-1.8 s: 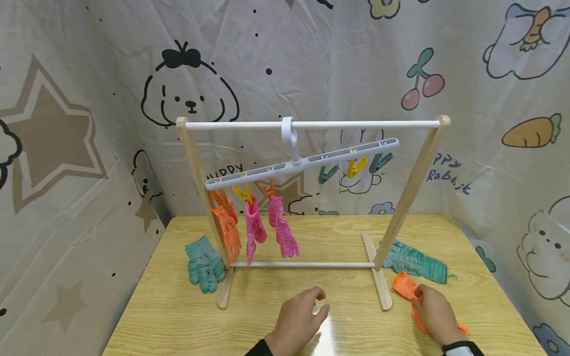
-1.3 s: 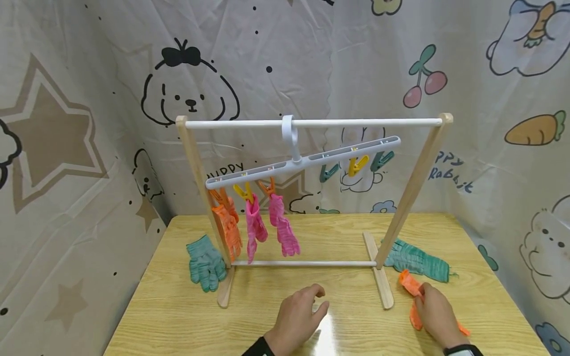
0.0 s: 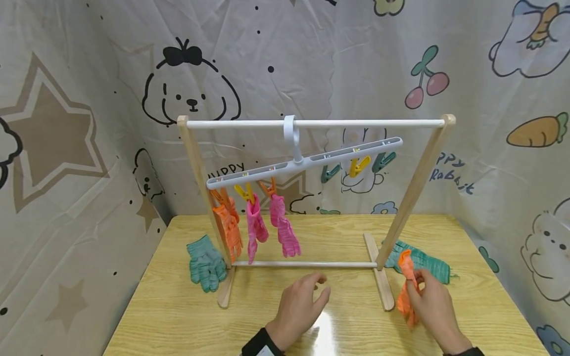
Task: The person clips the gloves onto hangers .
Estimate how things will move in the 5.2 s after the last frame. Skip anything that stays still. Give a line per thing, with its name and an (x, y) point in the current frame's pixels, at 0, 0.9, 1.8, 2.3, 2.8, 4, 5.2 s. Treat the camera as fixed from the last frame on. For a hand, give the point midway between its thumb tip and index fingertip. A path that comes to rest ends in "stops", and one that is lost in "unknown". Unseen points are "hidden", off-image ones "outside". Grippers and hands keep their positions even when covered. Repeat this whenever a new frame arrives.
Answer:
orange glove: (408, 284) (400, 275) (385, 264) (372, 259) (360, 253) (351, 246) (337, 235)
left hand: (321, 281) (326, 268) (327, 248) (325, 237) (324, 223) (321, 180) (334, 181)
right hand: (398, 276) (391, 266) (376, 258) (365, 252) (352, 246) (343, 239) (330, 227)

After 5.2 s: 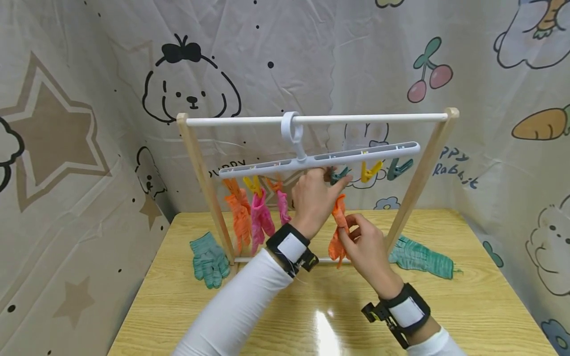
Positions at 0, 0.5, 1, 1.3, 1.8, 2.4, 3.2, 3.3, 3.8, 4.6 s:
orange glove: (338, 231) (336, 228) (337, 225) (338, 221) (338, 217) (340, 218) (338, 220) (338, 221) (334, 220) (330, 220)
right hand: (332, 224) (331, 218) (332, 217) (332, 213) (333, 205) stops

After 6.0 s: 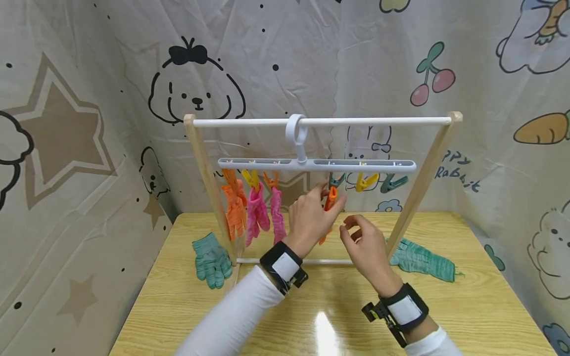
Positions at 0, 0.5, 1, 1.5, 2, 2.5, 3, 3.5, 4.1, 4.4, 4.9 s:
left hand: (329, 188) (325, 199) (322, 210) (317, 226) (310, 243) (295, 259) (283, 265) (269, 264) (250, 267) (242, 266) (227, 262)
right hand: (334, 225) (332, 232) (331, 236) (329, 244) (325, 256) (322, 272) (317, 279) (310, 282) (302, 285) (298, 286) (287, 291)

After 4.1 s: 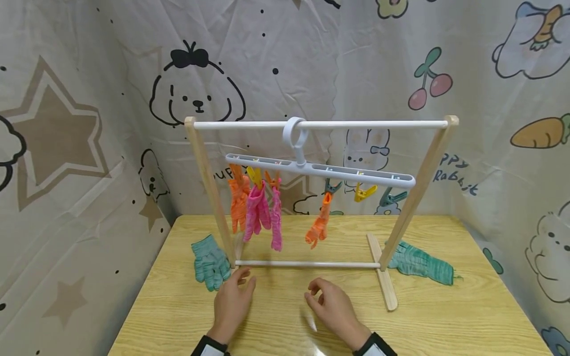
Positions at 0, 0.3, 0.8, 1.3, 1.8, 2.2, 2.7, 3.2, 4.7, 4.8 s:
green knit glove: (210, 262) (210, 262) (210, 262) (210, 262) (208, 254) (208, 265) (210, 271) (210, 275) (210, 281) (210, 281)
left hand: (249, 269) (241, 268) (226, 264) (220, 251) (216, 258) (208, 264) (208, 269) (208, 270) (208, 278) (208, 278)
right hand: (301, 287) (297, 289) (286, 294) (274, 300) (271, 299) (272, 300) (270, 300) (269, 302) (252, 301) (252, 301)

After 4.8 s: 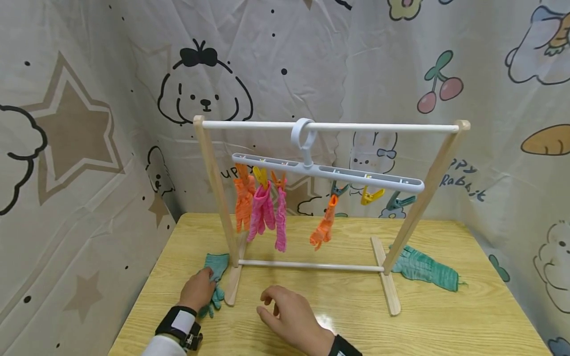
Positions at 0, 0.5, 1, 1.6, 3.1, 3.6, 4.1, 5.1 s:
green knit glove: (215, 280) (210, 277) (209, 270) (225, 273) (262, 272) (281, 273) (299, 271) (332, 267)
left hand: (211, 276) (202, 271) (203, 264) (218, 272) (254, 277) (271, 280) (288, 277) (319, 273)
right hand: (254, 301) (259, 300) (261, 297) (266, 295) (295, 279) (306, 275) (314, 273) (327, 267)

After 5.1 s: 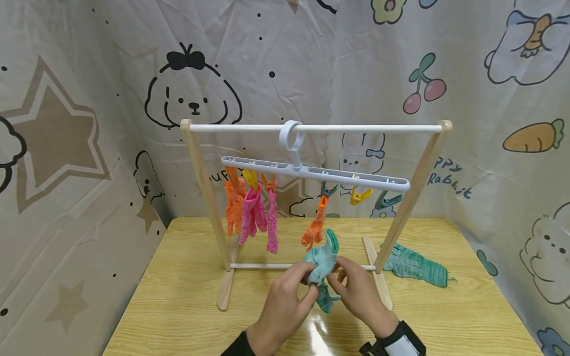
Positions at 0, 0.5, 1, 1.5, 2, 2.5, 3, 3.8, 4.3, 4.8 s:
green knit glove: (322, 267) (330, 258) (333, 248) (334, 245) (334, 241) (335, 239) (335, 233) (334, 231) (334, 228) (335, 226)
left hand: (311, 274) (318, 263) (321, 255) (322, 251) (322, 248) (322, 246) (324, 241) (323, 238) (325, 235) (326, 231)
right hand: (319, 268) (335, 245) (344, 213) (346, 201) (341, 197) (342, 193) (343, 196) (342, 201) stops

